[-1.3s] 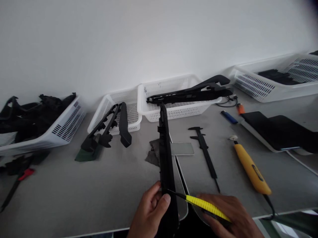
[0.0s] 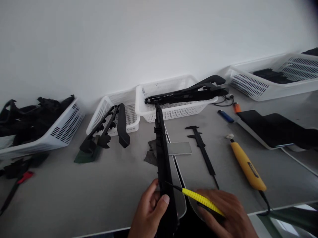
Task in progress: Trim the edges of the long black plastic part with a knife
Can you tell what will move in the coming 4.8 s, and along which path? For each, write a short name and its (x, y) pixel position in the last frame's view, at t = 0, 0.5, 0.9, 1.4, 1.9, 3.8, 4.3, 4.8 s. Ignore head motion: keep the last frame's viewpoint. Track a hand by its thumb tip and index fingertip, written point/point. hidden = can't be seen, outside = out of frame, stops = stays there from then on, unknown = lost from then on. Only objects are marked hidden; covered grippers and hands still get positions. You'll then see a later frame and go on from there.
long black plastic part: (164, 169) (163, 169) (163, 171) (162, 171) (162, 170) (169, 173) (174, 172) (168, 171)
yellow utility knife: (196, 197) (197, 193) (197, 185) (195, 192) (194, 188) (202, 187) (193, 192) (182, 199)
left hand: (165, 193)/(162, 180) (166, 202)/(160, 174) (157, 190)/(161, 176) (158, 191)/(163, 184) (160, 193)/(166, 190) (166, 181)/(171, 185) (169, 182)/(172, 187) (165, 183)/(166, 176)
right hand: (201, 206)/(193, 195) (201, 202)/(194, 191) (201, 197)/(195, 189) (200, 203)/(195, 194) (200, 200)/(193, 190) (202, 203)/(202, 210) unknown

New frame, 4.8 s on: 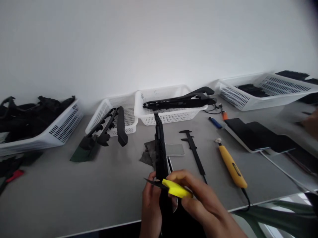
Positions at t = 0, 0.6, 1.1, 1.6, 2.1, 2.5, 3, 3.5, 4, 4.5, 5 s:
yellow utility knife: (173, 188) (190, 182) (186, 175) (185, 172) (196, 152) (188, 157) (189, 155) (192, 153) (188, 150) (193, 152) (192, 156)
left hand: (159, 180)/(160, 175) (162, 178)/(166, 178) stops
right hand: (182, 194)/(169, 181) (178, 175)/(188, 189) (178, 167)/(189, 178) (177, 163)/(188, 173) (184, 147)/(194, 161) (176, 153)/(188, 164) (178, 152)/(191, 164) (180, 150)/(193, 161) (176, 149)/(190, 158) (181, 151)/(196, 160) (180, 153)/(190, 163)

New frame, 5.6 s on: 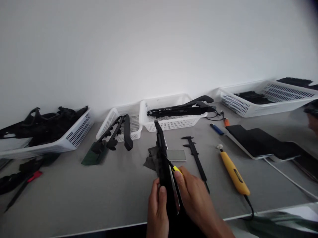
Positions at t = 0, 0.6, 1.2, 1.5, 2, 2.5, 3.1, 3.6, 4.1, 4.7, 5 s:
long black plastic part: (165, 176) (168, 176) (166, 176) (166, 176) (167, 176) (169, 175) (173, 156) (176, 151) (175, 152) (174, 164) (175, 164)
yellow utility knife: (177, 171) (178, 172) (176, 174) (178, 172) (178, 171) (186, 166) (188, 137) (189, 143) (189, 146) (185, 143) (189, 137)
left hand: (162, 184)/(162, 178) (165, 185)/(168, 179) (164, 184)/(166, 178) (164, 185)/(166, 178) (164, 185)/(166, 177) (166, 185)/(168, 177) (178, 142)/(176, 150) (179, 151)/(179, 157) (178, 150)/(180, 151) (174, 149)/(174, 151) (180, 153)/(175, 159)
right hand: (176, 170)/(176, 183) (177, 172)/(176, 188) (175, 173)/(175, 187) (176, 172)/(176, 186) (174, 173)/(175, 187) (184, 167)/(185, 180) (178, 137)/(192, 144) (181, 144)/(193, 151) (179, 145)/(191, 153) (175, 141)/(187, 149) (179, 133)/(192, 144)

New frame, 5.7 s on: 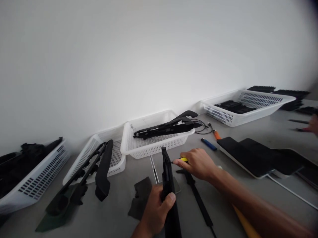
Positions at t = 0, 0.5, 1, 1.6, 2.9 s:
right hand: (171, 161)/(186, 166) (173, 157)/(188, 165) (173, 156)/(187, 163) (174, 156)/(188, 163) (174, 154)/(188, 163)

